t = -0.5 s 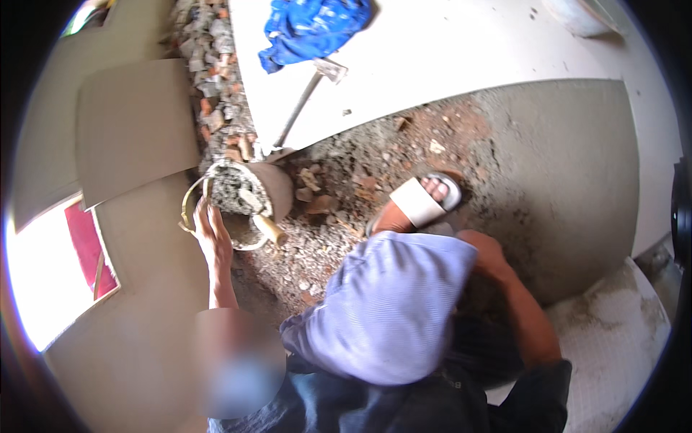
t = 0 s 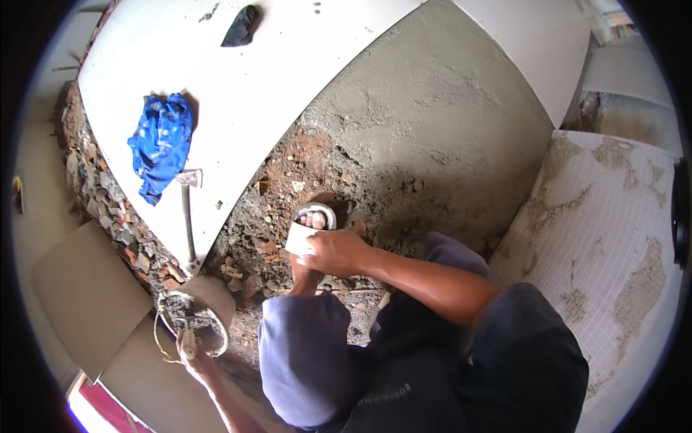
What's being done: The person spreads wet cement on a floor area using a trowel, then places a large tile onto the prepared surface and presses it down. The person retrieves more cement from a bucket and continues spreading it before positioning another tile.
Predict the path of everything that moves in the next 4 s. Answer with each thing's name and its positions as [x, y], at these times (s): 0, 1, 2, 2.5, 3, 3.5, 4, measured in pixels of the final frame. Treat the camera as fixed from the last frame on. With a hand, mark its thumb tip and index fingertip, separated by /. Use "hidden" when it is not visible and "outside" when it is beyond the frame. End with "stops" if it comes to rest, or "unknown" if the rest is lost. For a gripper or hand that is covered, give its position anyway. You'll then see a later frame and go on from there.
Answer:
steel trowel with wooden handle: [186, 328] [177, 301] [198, 335] [404, 158] [205, 249] [206, 320] [186, 320]
small cement bucket with yellow handle: [197, 316] [210, 308] [212, 314] [200, 314] [195, 317] [179, 333] [175, 319]
left hand: [195, 341]/[181, 333] [209, 360]/[213, 355] [230, 346]/[220, 354] [203, 363]/[208, 355] [213, 354]/[214, 354] [207, 360]/[210, 351] [213, 356]/[209, 365]
right hand: [300, 260]/[310, 251] [196, 284]/[178, 282] [227, 330]/[215, 320] [433, 213]/[433, 180] [234, 256]/[203, 244] [218, 317]/[214, 310] [219, 329]/[209, 322]

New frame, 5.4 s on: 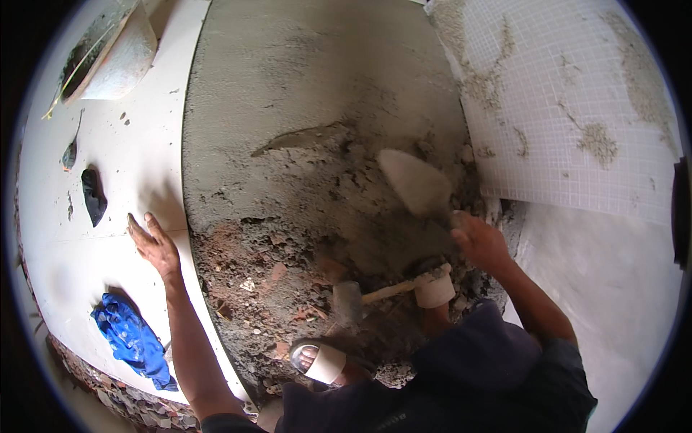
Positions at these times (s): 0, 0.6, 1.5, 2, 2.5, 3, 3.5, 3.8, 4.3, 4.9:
steel trowel with wooden handle: [426, 193] [341, 158] [298, 37] [256, 23] [325, 15] [389, 25] [316, 43] [294, 95] [308, 118] [359, 160]
left hand: [148, 217]/[128, 215] [153, 154]/[130, 163] unknown
right hand: [451, 227]/[453, 206] [394, 164]/[387, 137] [290, 48]/[295, 62] [270, 38]/[286, 39] [345, 33]/[358, 37] [400, 26]/[401, 39] [312, 37]/[325, 53] [296, 95]/[312, 103] [315, 138]/[333, 145] [374, 194]/[391, 182]

